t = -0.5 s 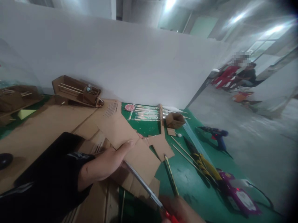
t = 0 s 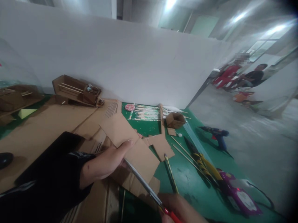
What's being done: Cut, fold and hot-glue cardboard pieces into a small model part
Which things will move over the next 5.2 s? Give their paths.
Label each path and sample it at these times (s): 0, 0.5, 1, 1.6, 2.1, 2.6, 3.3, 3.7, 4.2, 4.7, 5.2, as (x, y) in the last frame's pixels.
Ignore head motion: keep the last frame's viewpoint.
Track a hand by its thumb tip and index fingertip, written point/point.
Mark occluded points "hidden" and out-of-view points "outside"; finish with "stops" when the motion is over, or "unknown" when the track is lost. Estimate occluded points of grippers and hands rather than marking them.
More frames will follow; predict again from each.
red and yellow handled scissors: (159, 202) (161, 201) (178, 159) (173, 156) (173, 155) (172, 154) (174, 153) (176, 152) (181, 155) stops
plain cardboard rectangle: (129, 147) (129, 146) (127, 142) (127, 141) (127, 141) (127, 141) (127, 141) (127, 140) (121, 117) (148, 140) (130, 155)
creased cardboard rectangle: (132, 182) (132, 182) (132, 182) (132, 182) (132, 182) (132, 182) (132, 182) (132, 182) (143, 162) (175, 145) (156, 154)
left hand: (133, 139)/(140, 136) (133, 136)/(138, 132) (133, 135)/(133, 136) (124, 210)/(126, 197) (105, 127)/(102, 130) (97, 87)/(94, 90) (120, 158)/(128, 138) (128, 189)/(138, 162) (113, 127)/(112, 120) (144, 157)/(130, 146) (136, 156)/(132, 144)

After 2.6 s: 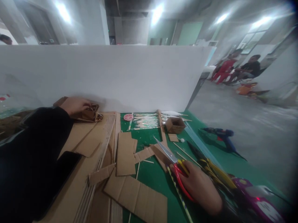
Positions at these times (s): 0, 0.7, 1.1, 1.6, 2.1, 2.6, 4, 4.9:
plain cardboard rectangle: (126, 154) (126, 154) (125, 154) (115, 132) (144, 152) (129, 170) stops
creased cardboard rectangle: (137, 198) (137, 198) (137, 198) (144, 176) (173, 155) (155, 166) (154, 168) (154, 168)
left hand: (93, 105)/(91, 108) (118, 175)/(126, 151) (129, 211)/(139, 176) (107, 144)/(105, 137) (140, 172)/(127, 160) (134, 171)/(131, 157) (134, 168)/(135, 159) (135, 171)/(135, 163)
right hand: (176, 167)/(180, 170) (179, 168)/(181, 164) (171, 177)/(173, 167) (165, 201)/(156, 172) (165, 161)/(159, 152) (153, 174)/(147, 162) (149, 175)/(144, 164) (149, 174)/(146, 164)

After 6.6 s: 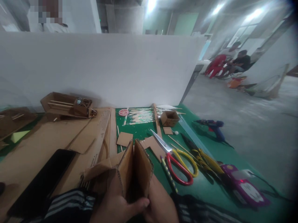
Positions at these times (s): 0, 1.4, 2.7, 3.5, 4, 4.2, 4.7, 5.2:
plain cardboard rectangle: (126, 168) (136, 172) (142, 171) (155, 154) (155, 165) (151, 171) (158, 176) (153, 179)
creased cardboard rectangle: hidden (145, 181) (152, 176) (163, 157) (162, 165) (162, 167) (178, 186) (174, 192)
left hand: (139, 200)/(132, 170) (141, 211)/(151, 195) (148, 199)/(153, 173) (159, 194)/(149, 162) (161, 201)/(155, 175) (158, 207)/(153, 182) (163, 221)/(160, 195) (156, 200)/(143, 154)

